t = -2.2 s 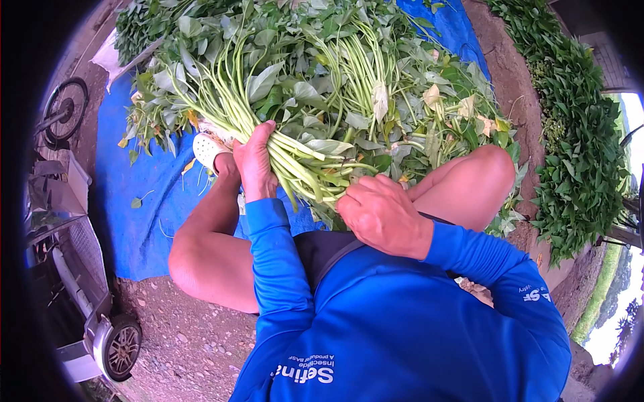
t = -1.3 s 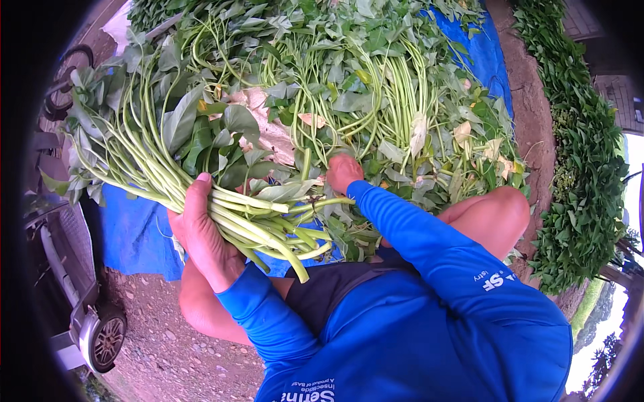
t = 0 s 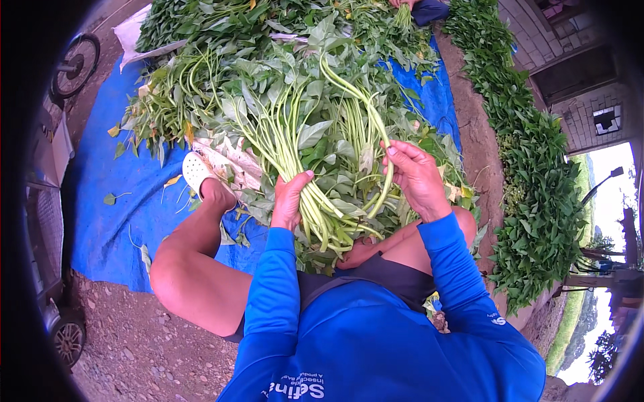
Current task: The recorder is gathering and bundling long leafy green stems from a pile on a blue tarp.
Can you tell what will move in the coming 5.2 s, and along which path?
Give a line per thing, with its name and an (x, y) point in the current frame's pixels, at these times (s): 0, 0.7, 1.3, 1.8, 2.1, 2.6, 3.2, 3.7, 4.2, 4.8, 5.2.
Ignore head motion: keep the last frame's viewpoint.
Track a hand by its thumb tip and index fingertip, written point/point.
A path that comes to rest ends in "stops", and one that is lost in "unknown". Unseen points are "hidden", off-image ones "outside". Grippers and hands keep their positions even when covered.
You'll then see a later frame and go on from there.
bundle of leafy green stems: (285, 159) (298, 178) (304, 176) (304, 174) (304, 174) (303, 173) (294, 168) (201, 170) (207, 150) (232, 145) (273, 146)
long curved green stem: (370, 109) (322, 172) (321, 170) (320, 171) hidden hidden hidden hidden hidden hidden hidden
long green stem with leaves: hidden hidden hidden hidden hidden hidden hidden (294, 127) (284, 122) (369, 109) (433, 114)
left hand: (310, 173)/(303, 165) (319, 188)/(314, 183) (324, 189)/(314, 182) (326, 191)/(311, 184) (327, 188)/(317, 187) (328, 191)/(320, 187) (319, 192)/(297, 177) (232, 181)/(218, 172) (238, 162)/(219, 159) (263, 168)/(250, 153) (298, 174)/(289, 162)
right hand: (387, 153)/(379, 149) (342, 204)/(337, 197) (336, 199)/(340, 196) (337, 192)/(339, 190) (332, 204)/(329, 201) (334, 202)/(332, 202) (315, 138)/(314, 141) (274, 190)/(272, 184) (271, 158)/(274, 158) (407, 132)/(391, 127) (483, 142)/(456, 147)

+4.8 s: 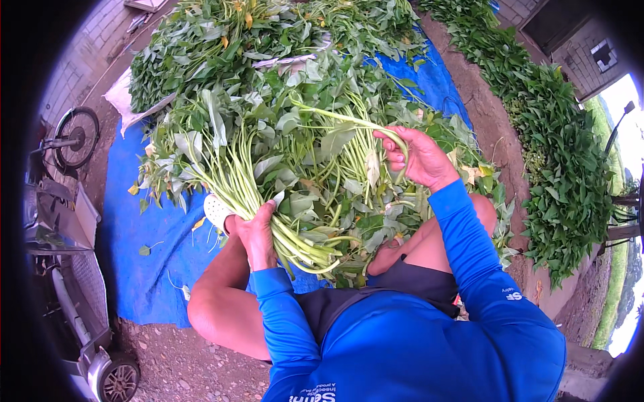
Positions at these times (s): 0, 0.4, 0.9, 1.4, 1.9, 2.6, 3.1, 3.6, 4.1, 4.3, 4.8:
bundle of leafy green stems: (238, 189) (275, 180) (302, 195) (311, 196) (281, 174) (276, 79) (298, 86) (415, 90) (418, 236) (399, 242) (372, 271)
long green stem with leaves: (354, 121) (421, 106) (342, 151) (331, 208) hidden hidden hidden hidden hidden hidden hidden
left hand: (271, 202)/(257, 191) (305, 199)/(295, 189) (324, 202)/(321, 201) (335, 204)/(326, 202) (308, 184)/(304, 181) (293, 139)/(293, 121) (241, 85)/(254, 54) (355, 80)/(376, 55) (371, 247)/(385, 231) (360, 262)/(370, 241) (358, 292)/(353, 271)
right hand: (396, 134)/(379, 132) (479, 121)/(452, 133) (379, 182)/(373, 176) (357, 230)/(359, 235) (409, 224)/(401, 224) (467, 248)/(457, 239) (513, 259)/(507, 251) (529, 229)/(522, 218) (396, 245)/(399, 227) (381, 262)/(384, 243) (386, 290)/(382, 264)

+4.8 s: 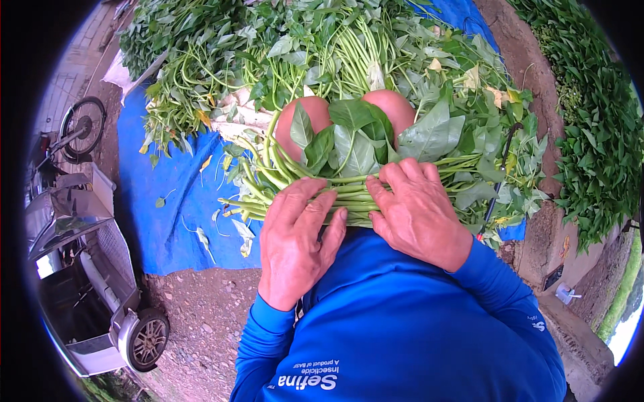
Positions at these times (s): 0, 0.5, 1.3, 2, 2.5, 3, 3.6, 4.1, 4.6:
bundle of leafy green stems: (360, 193) (359, 213) (365, 208) (379, 210) (376, 209) (408, 213) (371, 211) (370, 211) (358, 201)
left hand: (340, 219)/(332, 191) (335, 217)/(301, 202) (348, 220)/(337, 200) (346, 189)/(337, 179) (398, 158)/(358, 159) (374, 154)/(376, 156) (399, 185)/(382, 178) (405, 182)/(405, 190) (399, 164)/(393, 161)
right hand: (381, 218)/(378, 185) (388, 238)/(378, 207) (387, 203)/(379, 182) (400, 204)/(414, 190) (389, 202)/(396, 185) (420, 189)/(442, 185) (406, 231)/(404, 193) (400, 231)/(392, 201) (400, 209)/(385, 186)

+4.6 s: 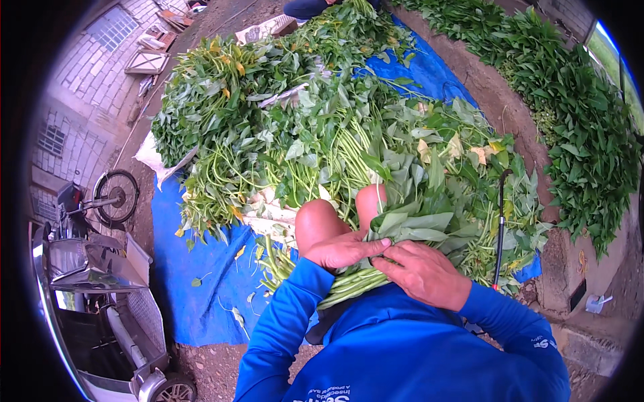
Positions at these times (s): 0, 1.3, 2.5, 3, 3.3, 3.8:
bundle of leafy green stems: (364, 273) (379, 281) (381, 269) (388, 259) (394, 251) (400, 245)
left hand: (390, 241)/(391, 238) (375, 248)/(386, 218) (391, 215)/(363, 178) (363, 265)/(359, 239) (364, 270)/(361, 243) (366, 283)/(360, 251)
right hand: (396, 274)/(381, 259) (413, 244)/(339, 224) (397, 255)/(371, 238) (423, 250)/(385, 215) (426, 235)/(393, 212) (425, 213)/(411, 205)

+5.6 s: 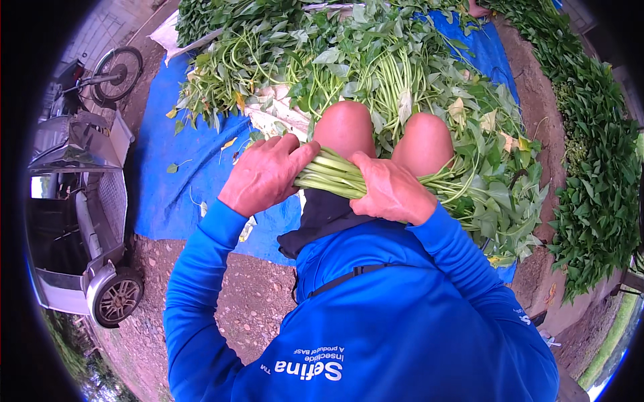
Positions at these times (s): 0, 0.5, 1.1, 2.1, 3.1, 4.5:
bundle of leafy green stems: (392, 186) (381, 192) (389, 137) (370, 216) (372, 205) (328, 156)
left hand: (296, 180)/(310, 146) (295, 182)/(305, 145) (353, 125)/(374, 79) (398, 215)/(408, 188) (394, 210)/(391, 168) (349, 136)/(354, 116)
right hand: (358, 205)/(355, 168) (357, 204)/(358, 175) (392, 174)/(364, 136) (489, 223)/(484, 220) (444, 190)/(434, 174) (408, 155)/(402, 133)

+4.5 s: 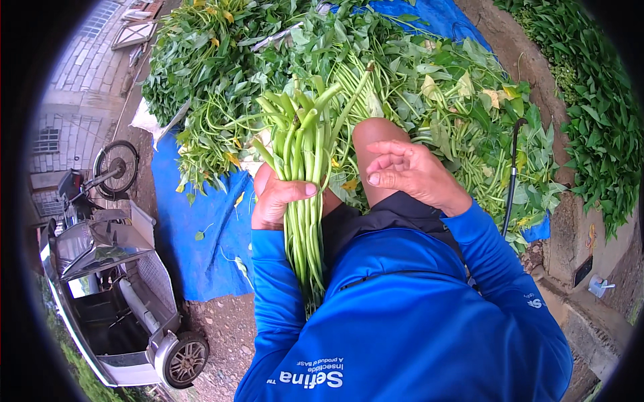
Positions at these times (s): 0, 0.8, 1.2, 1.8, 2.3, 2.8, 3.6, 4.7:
bundle of leafy green stems: (304, 206) (328, 207) (327, 200) (276, 216) (137, 263) (362, 219) (425, 176) (391, 188)
sickle with black and red handle: (513, 171) (513, 171) (513, 171) (513, 171) (513, 171) (515, 172) (503, 175) (500, 130)
left hand: (312, 184)/(316, 157) (349, 178)/(355, 170) (343, 167)/(354, 170) (301, 187)/(300, 158) (80, 268)/(74, 216) (378, 209)/(378, 179) (456, 177)/(456, 166) (402, 174)/(423, 153)
right hand: (374, 177)/(368, 152) (314, 134)/(316, 92) (320, 139)/(308, 129) (221, 143)/(235, 88) (517, 146)/(518, 139) (507, 182)/(513, 182) (510, 209)/(508, 186) (501, 167)/(496, 152)

